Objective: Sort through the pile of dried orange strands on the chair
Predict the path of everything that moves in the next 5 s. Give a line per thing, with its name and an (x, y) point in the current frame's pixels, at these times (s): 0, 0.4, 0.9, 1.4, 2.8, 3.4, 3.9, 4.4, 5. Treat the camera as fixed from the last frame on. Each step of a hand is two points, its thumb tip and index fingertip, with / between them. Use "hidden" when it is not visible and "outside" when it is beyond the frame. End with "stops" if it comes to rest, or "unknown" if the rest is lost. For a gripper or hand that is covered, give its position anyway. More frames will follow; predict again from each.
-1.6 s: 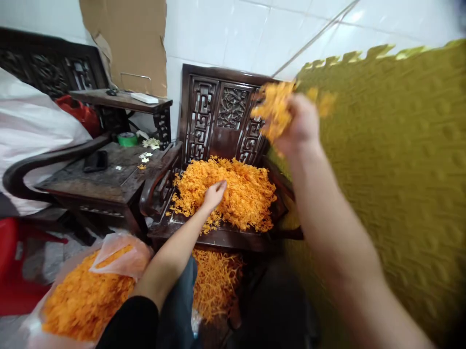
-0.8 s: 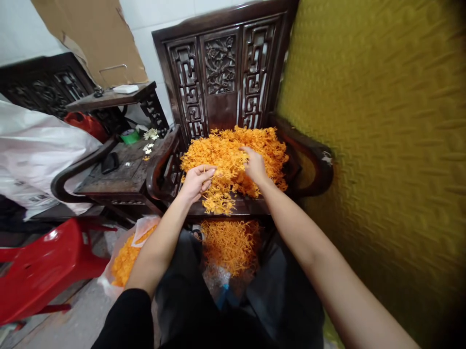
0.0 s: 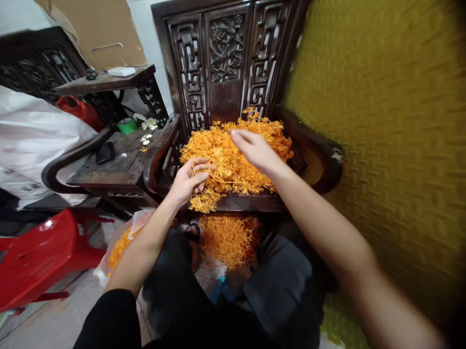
orange branched sprig: (209, 190) (215, 201) (220, 199) (220, 196) (213, 194) (214, 196) (214, 198) (218, 197) (208, 187)
left hand: (211, 173)/(208, 163) (218, 184)/(216, 183) (224, 190)/(224, 194) (229, 190)/(212, 192) (221, 181)/(200, 180) (220, 179)/(200, 179) (215, 175)/(204, 179) (219, 173)/(201, 178) (205, 160)/(193, 166)
right hand: (229, 131)/(225, 133) (232, 172)/(231, 160) (228, 178)/(226, 180) (228, 190)/(225, 188) unknown

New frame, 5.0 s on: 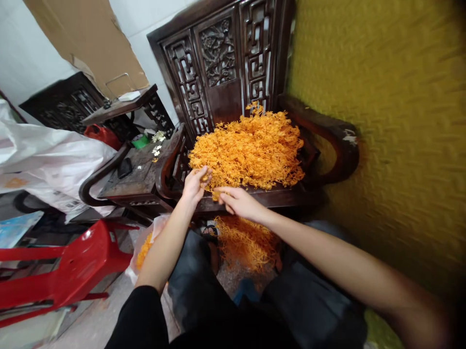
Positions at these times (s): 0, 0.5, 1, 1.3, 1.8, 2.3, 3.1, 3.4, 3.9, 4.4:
orange branched sprig: (213, 188) (226, 199) (223, 192) (225, 199) (214, 200) (219, 196) (223, 213) (216, 197) (214, 204) (218, 202)
left hand: (208, 162)/(198, 170) (228, 172)/(223, 171) (223, 169)/(219, 167) (226, 171)/(223, 168) (209, 164)/(205, 165) (202, 161)/(202, 161) (232, 180)/(229, 191) (194, 160)/(198, 165) (222, 178)/(221, 179) (228, 182)/(222, 187)
right hand: (217, 196)/(214, 199) (218, 182)/(228, 194) (226, 177)/(226, 184) (222, 178)/(229, 175) (212, 188)/(220, 195) (223, 185)/(216, 183) (265, 139)/(255, 151) (233, 165)/(235, 172) (222, 173)/(232, 182) unknown

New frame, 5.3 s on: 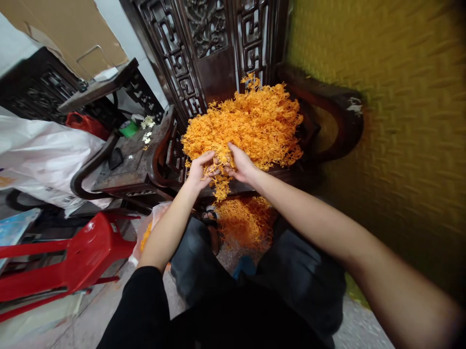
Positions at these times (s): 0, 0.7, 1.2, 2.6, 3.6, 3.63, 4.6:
orange branched sprig: (220, 178) (217, 180) (213, 186) (217, 179) (218, 179) (221, 180) (219, 173)
left hand: (215, 153)/(213, 158) (216, 160)/(212, 164) (210, 161)/(206, 166) (221, 167)/(215, 157) (211, 148)/(214, 144) (217, 153)/(218, 146) (221, 151)/(214, 157)
right hand: (225, 145)/(224, 156) (218, 145)/(221, 157) (244, 138)/(248, 141) (246, 130)/(251, 137) (217, 146)/(221, 155) (218, 144)/(222, 154) (218, 161)/(227, 166)

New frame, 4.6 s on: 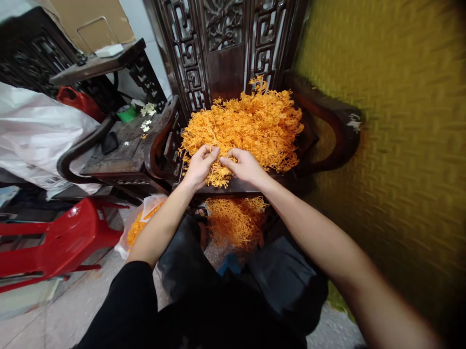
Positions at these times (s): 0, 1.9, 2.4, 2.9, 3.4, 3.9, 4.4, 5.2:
orange branched sprig: (218, 170) (169, 148) hidden hidden hidden hidden hidden hidden
left hand: (224, 149)/(215, 153) (218, 158)/(209, 150) (221, 159)/(213, 154) (215, 161)/(206, 154) (213, 160)/(208, 152) (206, 149)/(201, 145) (221, 163)/(218, 155) (222, 166)/(216, 165)
right hand: (219, 158)/(227, 164) (248, 133)/(249, 140) (216, 160)/(219, 163) (251, 131)/(256, 140) (218, 164)/(226, 171) (227, 160)/(232, 166) (230, 158)/(232, 153) (243, 139)/(245, 144)

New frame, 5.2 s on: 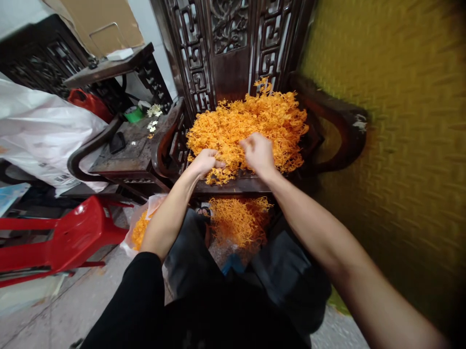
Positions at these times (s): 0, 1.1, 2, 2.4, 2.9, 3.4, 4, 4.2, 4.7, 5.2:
orange sprig with straight stem: (221, 170) (226, 164) (228, 164) (226, 163) (224, 162) (227, 164) stops
left hand: (227, 165)/(221, 164) (224, 158)/(227, 150) (233, 154)/(228, 150) (218, 147)/(215, 146) (214, 146)/(211, 145) (234, 154)/(225, 151) (235, 157)/(229, 151) (232, 149)/(228, 149) (227, 140)/(220, 147) (233, 150)/(225, 151)
right hand: (248, 139)/(250, 143) (228, 152)/(227, 152) (228, 144)/(234, 152) (233, 140)/(242, 148) (241, 141)/(247, 145) (236, 138)/(239, 147) (229, 151)/(227, 147) (229, 149)/(232, 153) (243, 130)/(249, 142) (229, 141)/(230, 146)

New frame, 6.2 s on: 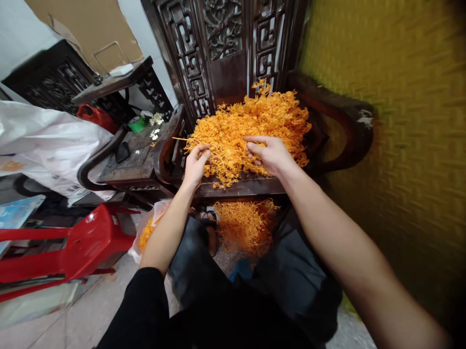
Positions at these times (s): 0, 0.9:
right hand: (239, 146)/(242, 144) (227, 160)/(234, 170)

